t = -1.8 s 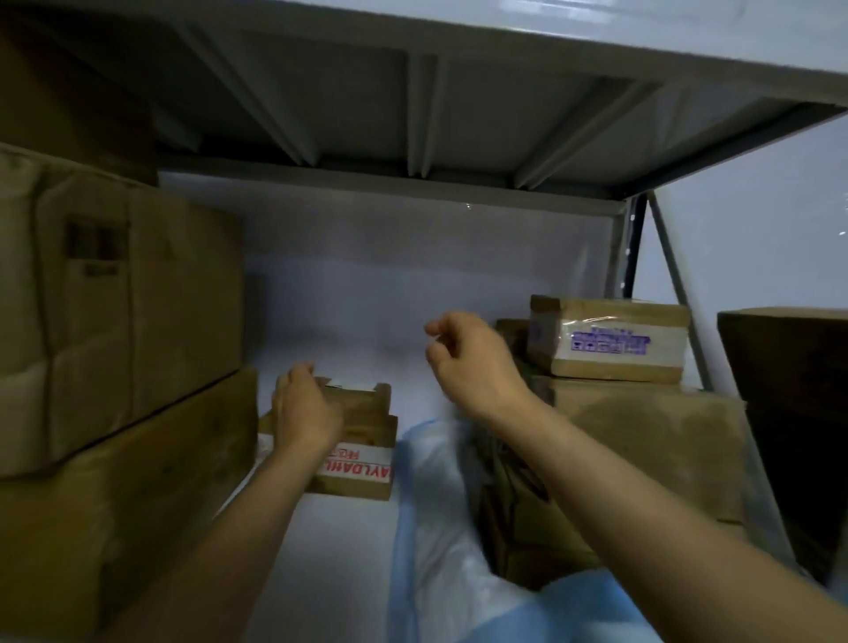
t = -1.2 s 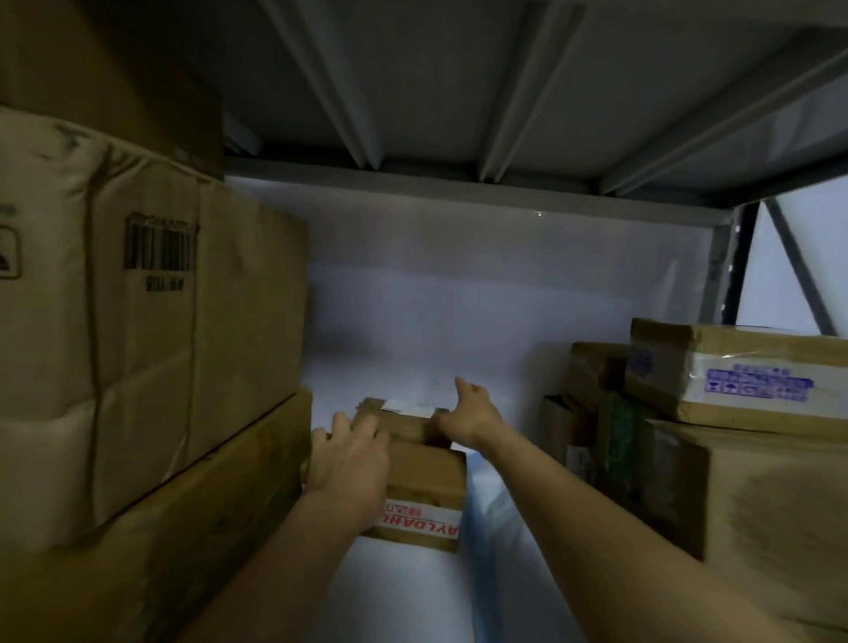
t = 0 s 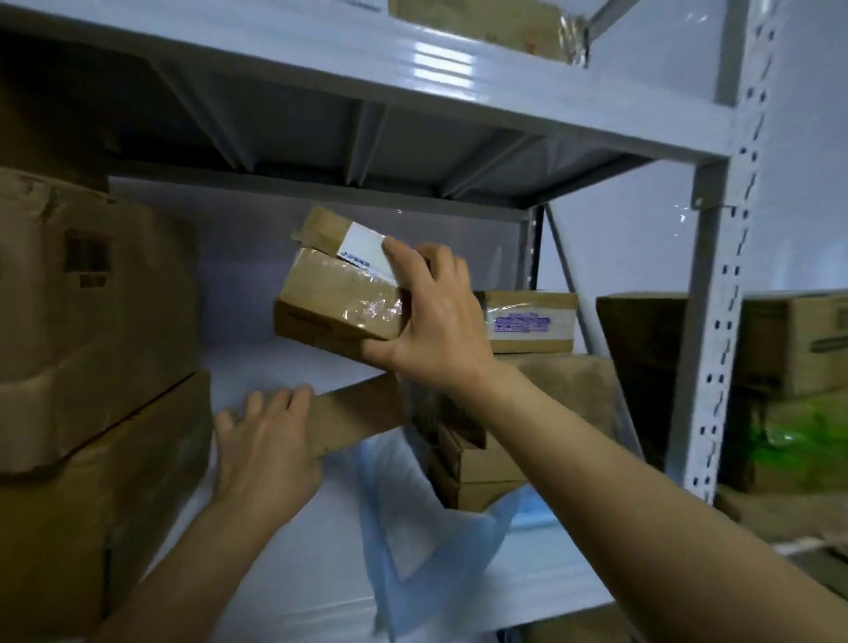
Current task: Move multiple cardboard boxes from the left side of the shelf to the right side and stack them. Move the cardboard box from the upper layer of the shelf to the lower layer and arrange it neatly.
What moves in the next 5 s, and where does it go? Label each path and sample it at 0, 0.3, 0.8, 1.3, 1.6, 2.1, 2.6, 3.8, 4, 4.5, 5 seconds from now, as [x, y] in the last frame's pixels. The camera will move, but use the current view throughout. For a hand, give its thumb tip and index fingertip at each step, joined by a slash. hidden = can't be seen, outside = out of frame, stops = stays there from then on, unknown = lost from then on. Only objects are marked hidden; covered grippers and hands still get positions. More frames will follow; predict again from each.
small worn box with white label: [347, 289] [516, 222] [530, 243] [502, 254] stops
flat box with red-lettered tape: [338, 418] [351, 384] [452, 336] [483, 323] [550, 320] [545, 334] [523, 335] [520, 328] stops
narrow taped brown box: [46, 133] [46, 133] [46, 133] [46, 133] [46, 133] [46, 133] [46, 133] [46, 133] [46, 133] [27, 108] [123, 134]
left hand: [310, 454]/[313, 402] [324, 431]/[316, 385] [430, 388]/[431, 313] [459, 367]/[468, 290] [532, 352]/[541, 277] [572, 341]/[525, 275] [503, 328]/[501, 338] outside outside outside outside
right hand: [355, 340]/[389, 239] [529, 285]/[579, 178] [555, 286]/[572, 199] [522, 293]/[530, 216] [615, 227]/[595, 256] [603, 304]/[612, 295] [595, 306]/[593, 300] [131, 272]/[171, 249] outside/[29, 81] outside outside/[80, 12]

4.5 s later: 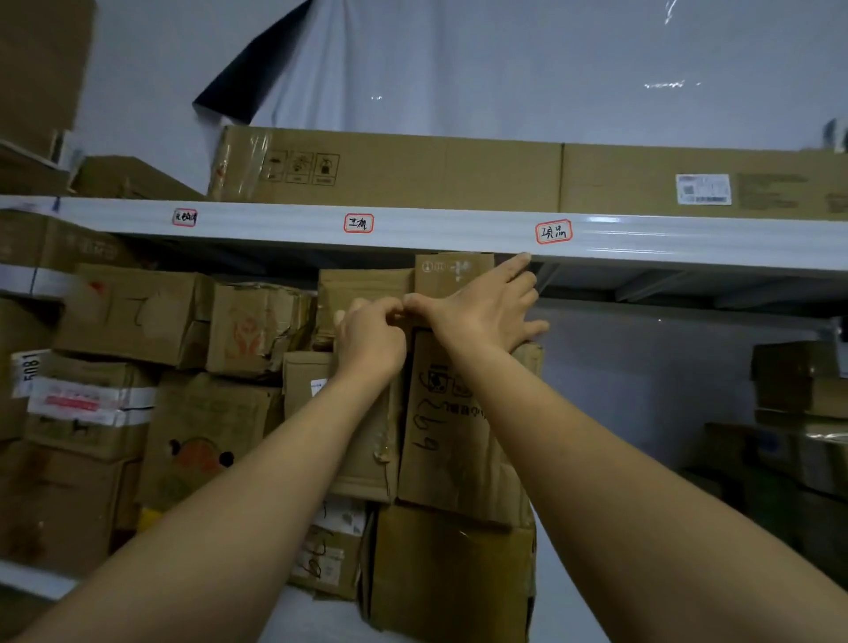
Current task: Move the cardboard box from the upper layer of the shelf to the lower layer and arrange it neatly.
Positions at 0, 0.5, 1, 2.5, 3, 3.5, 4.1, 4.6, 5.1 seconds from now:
plain wide brown box: [360, 300] [379, 301] [381, 290] [379, 368] outside outside outside outside outside
narrow taped brown box: [454, 281] [497, 290] [507, 282] [631, 277] outside outside outside outside outside
left hand: [386, 321]/[402, 298] [439, 297]/[348, 254] [433, 293]/[345, 249] [463, 420]/[253, 317] outside outside outside outside outside
right hand: [404, 294]/[530, 252] [440, 300]/[560, 252] [469, 291]/[557, 239] [714, 314]/outside outside outside outside outside outside

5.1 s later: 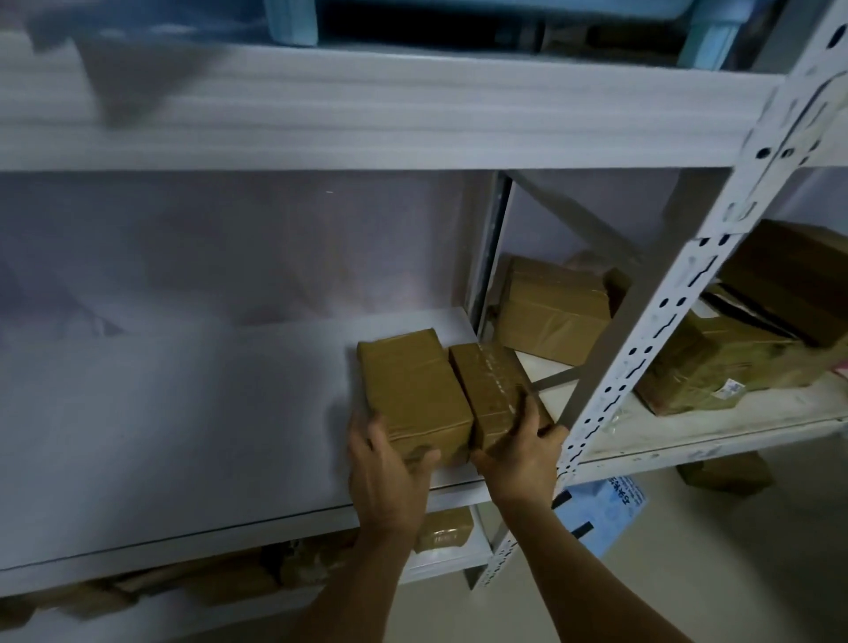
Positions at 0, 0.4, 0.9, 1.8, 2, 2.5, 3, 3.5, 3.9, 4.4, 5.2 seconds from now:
plain wide brown box: [413, 394] [434, 404] [438, 405] [431, 396] stops
narrow taped brown box: [494, 391] [501, 383] [510, 380] [469, 381] stops
large printed box with torn label: hidden hidden hidden hidden hidden hidden hidden hidden hidden outside [120, 472]
left hand: [439, 447]/[384, 412] [418, 414]/[396, 397] [409, 412]/[402, 409] unknown
right hand: [469, 446]/[531, 392] [488, 445]/[527, 400] [518, 434]/[525, 405] unknown

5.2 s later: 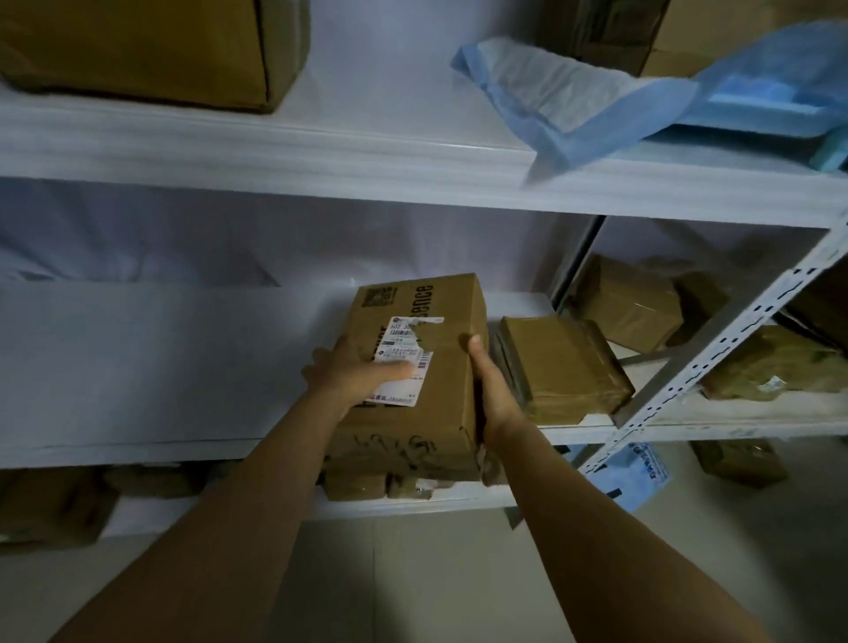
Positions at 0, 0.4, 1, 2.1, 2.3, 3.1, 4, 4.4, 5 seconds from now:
large printed box with torn label: [411, 375] [465, 340] [468, 348] [424, 355] stops
left hand: [425, 360]/[377, 338] [451, 345]/[426, 335] [445, 348]/[418, 337] outside unknown
right hand: [459, 335]/[453, 356] [513, 317]/[497, 336] [504, 333]/[505, 341] outside outside unknown

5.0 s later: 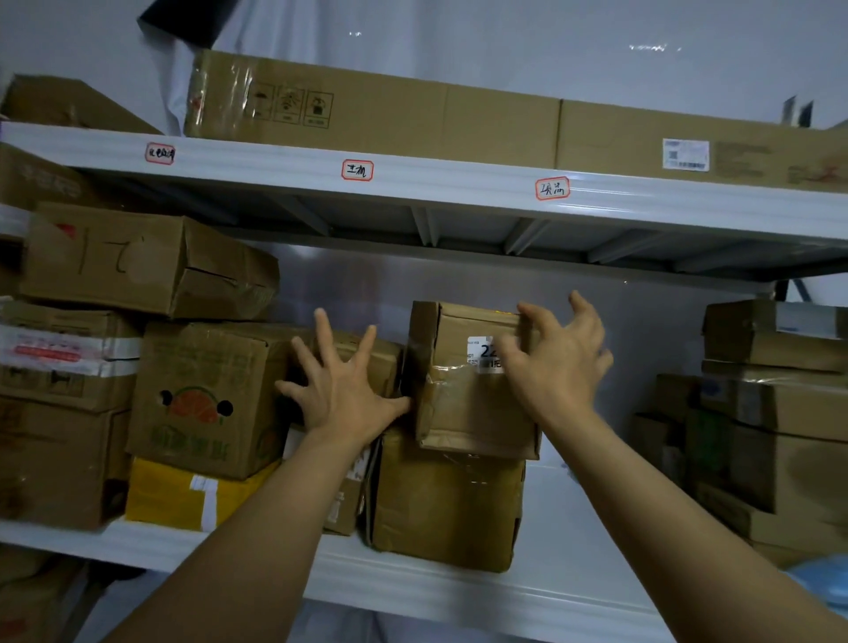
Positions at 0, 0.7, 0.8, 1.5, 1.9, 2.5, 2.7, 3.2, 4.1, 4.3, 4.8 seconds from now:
box with 2240 sticker: [477, 378] [470, 375] [474, 378] [607, 465] outside outside outside outside outside outside outside
crumpled box with red print: [360, 371] [362, 350] [364, 351] [386, 421] outside outside outside outside outside stops
left hand: [414, 397]/[368, 317] [413, 392]/[347, 353] [417, 398]/[350, 356] [466, 479]/[358, 415] [647, 636]/[496, 514] outside outside outside outside outside outside
right hand: [501, 333]/[522, 301] [403, 336]/[490, 298] [405, 334]/[500, 299] [551, 364]/[652, 358] [798, 500]/outside outside outside outside outside outside outside

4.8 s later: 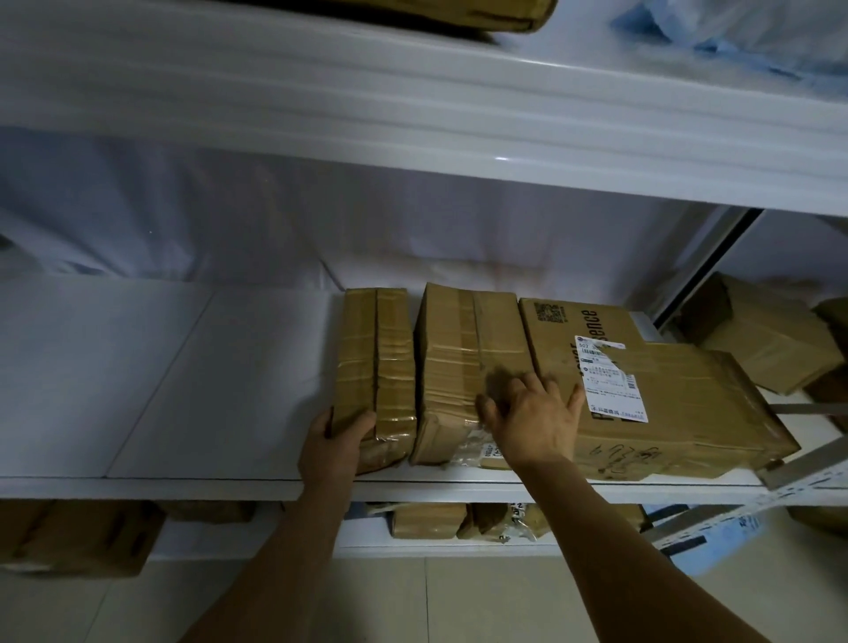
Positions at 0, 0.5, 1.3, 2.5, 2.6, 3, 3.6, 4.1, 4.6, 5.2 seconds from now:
crumpled box with red print: [375, 378] [299, 358] stops
yellow-brown taped box with handwritten label: [450, 12] [450, 12] [450, 12] [583, 4] outside [636, 73] [526, 487] [342, 433] [263, 390] [302, 377]
left hand: [376, 412]/[345, 405] [316, 403]/[314, 407] unknown
right hand: [485, 391]/[504, 395] [483, 394]/[475, 383] outside unknown

